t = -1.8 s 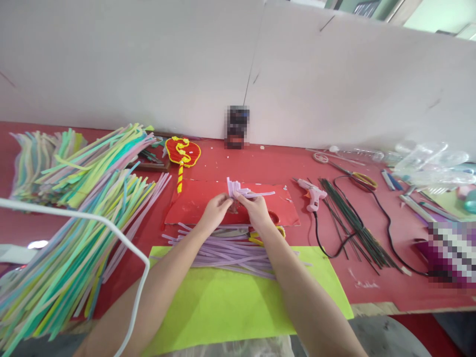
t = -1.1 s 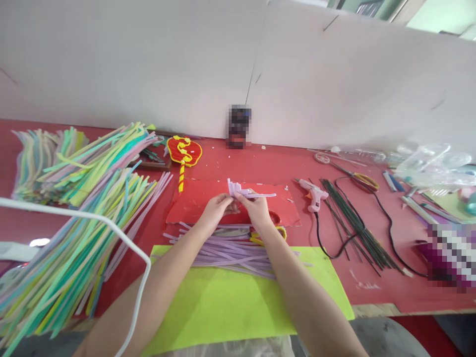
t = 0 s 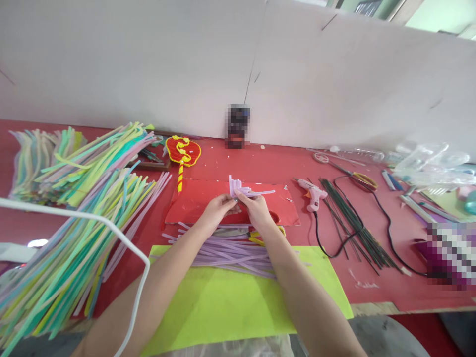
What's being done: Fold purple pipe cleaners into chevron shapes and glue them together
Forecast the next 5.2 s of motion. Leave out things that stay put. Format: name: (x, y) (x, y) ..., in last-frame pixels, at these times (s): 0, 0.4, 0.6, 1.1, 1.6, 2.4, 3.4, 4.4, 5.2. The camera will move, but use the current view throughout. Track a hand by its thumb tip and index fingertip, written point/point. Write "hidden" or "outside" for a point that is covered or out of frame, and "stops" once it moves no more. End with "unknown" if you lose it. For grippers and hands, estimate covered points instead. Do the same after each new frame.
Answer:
purple pipe cleaner chevron stack: (239, 189) (238, 190) (238, 189) (235, 189) (234, 191) (233, 192) (232, 195) (237, 201) (235, 195)
left hand: (241, 201)/(236, 202) (237, 198)/(233, 203) (240, 201)/(235, 201) (237, 197)/(233, 201) (239, 203)/(237, 198) (238, 199)/(235, 197) (231, 191)/(228, 190) (238, 196)/(234, 194) (232, 192)/(227, 191)
right hand: (237, 192)/(237, 196) (235, 193)/(234, 196) (236, 192)/(235, 195) (245, 185)/(241, 190) (244, 186)/(242, 193) (243, 187)/(242, 194) (244, 193)/(235, 188) (241, 199)/(232, 202) (255, 182)/(254, 192)

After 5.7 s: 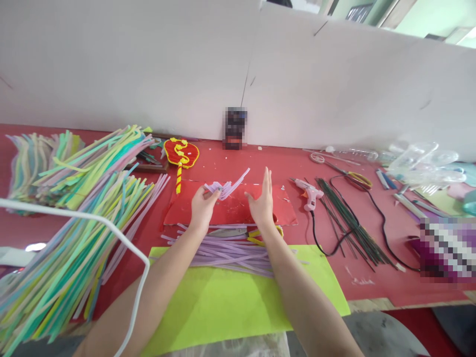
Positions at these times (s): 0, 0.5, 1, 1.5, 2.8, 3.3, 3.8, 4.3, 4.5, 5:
purple pipe cleaner chevron stack: (223, 190) (228, 192) (235, 196) (240, 207) (230, 199) stops
left hand: (222, 189)/(216, 189) (225, 190)/(220, 190) (230, 193)/(226, 179) (242, 204)/(241, 193) (221, 198)/(217, 186) (224, 199)/(227, 195) (226, 202)/(231, 199) stops
right hand: (250, 189)/(258, 174) (235, 192)/(234, 194) (251, 184)/(239, 186) (239, 191)/(238, 192) (241, 194)/(252, 178) (234, 197)/(227, 192) (235, 197)/(230, 201) (234, 199)/(232, 203) (237, 196)/(234, 200) (235, 199)/(231, 197)

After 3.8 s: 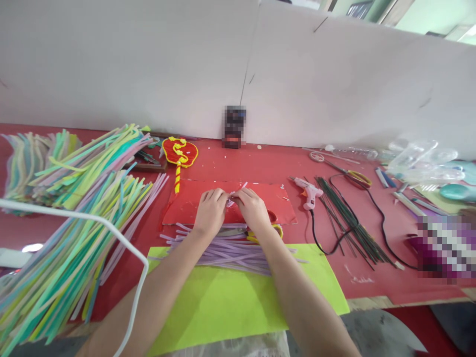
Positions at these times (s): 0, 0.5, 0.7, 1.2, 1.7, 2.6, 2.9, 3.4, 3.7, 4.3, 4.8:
left hand: (225, 201)/(230, 199) (225, 202)/(230, 200) (223, 200)/(229, 196) (225, 202)/(230, 198) (225, 200)/(231, 197) (224, 202)/(232, 199) (223, 202)/(232, 199) (223, 203)/(231, 200) (223, 203)/(231, 201) (216, 198)/(225, 193) (217, 199)/(221, 194)

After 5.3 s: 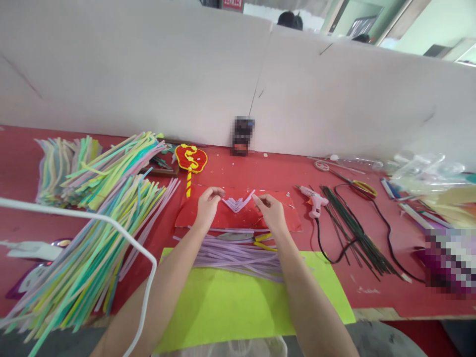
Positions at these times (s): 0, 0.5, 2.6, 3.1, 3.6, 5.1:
single purple pipe cleaner: hidden hidden hidden hidden (227, 231) (236, 212)
left hand: (219, 198)/(222, 194) (218, 199)/(223, 195) (243, 216)/(247, 202) (223, 211)/(222, 213) (211, 194)/(206, 197) (239, 213)/(235, 211)
right hand: (253, 197)/(255, 205) (245, 219)/(247, 222) unknown

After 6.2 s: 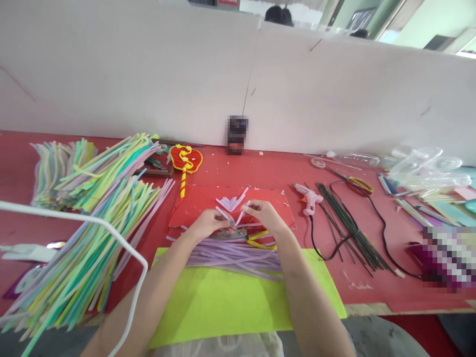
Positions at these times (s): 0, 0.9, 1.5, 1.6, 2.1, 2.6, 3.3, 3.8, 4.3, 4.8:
single purple pipe cleaner: (234, 224) (230, 214) (230, 212) (230, 212) (230, 211) (230, 211) (231, 208) (232, 208) (231, 208) (229, 212)
left hand: (236, 222)/(233, 223) (219, 213)/(220, 209) (221, 214)/(223, 207) (224, 217)/(226, 209) (234, 231)/(232, 215) stops
right hand: (241, 207)/(245, 213) (240, 203)/(245, 206) (242, 207)/(241, 204) (243, 206)/(242, 204) (246, 202)/(237, 198) (246, 203)/(239, 200) (242, 205)/(240, 206) (243, 205)/(238, 202) stops

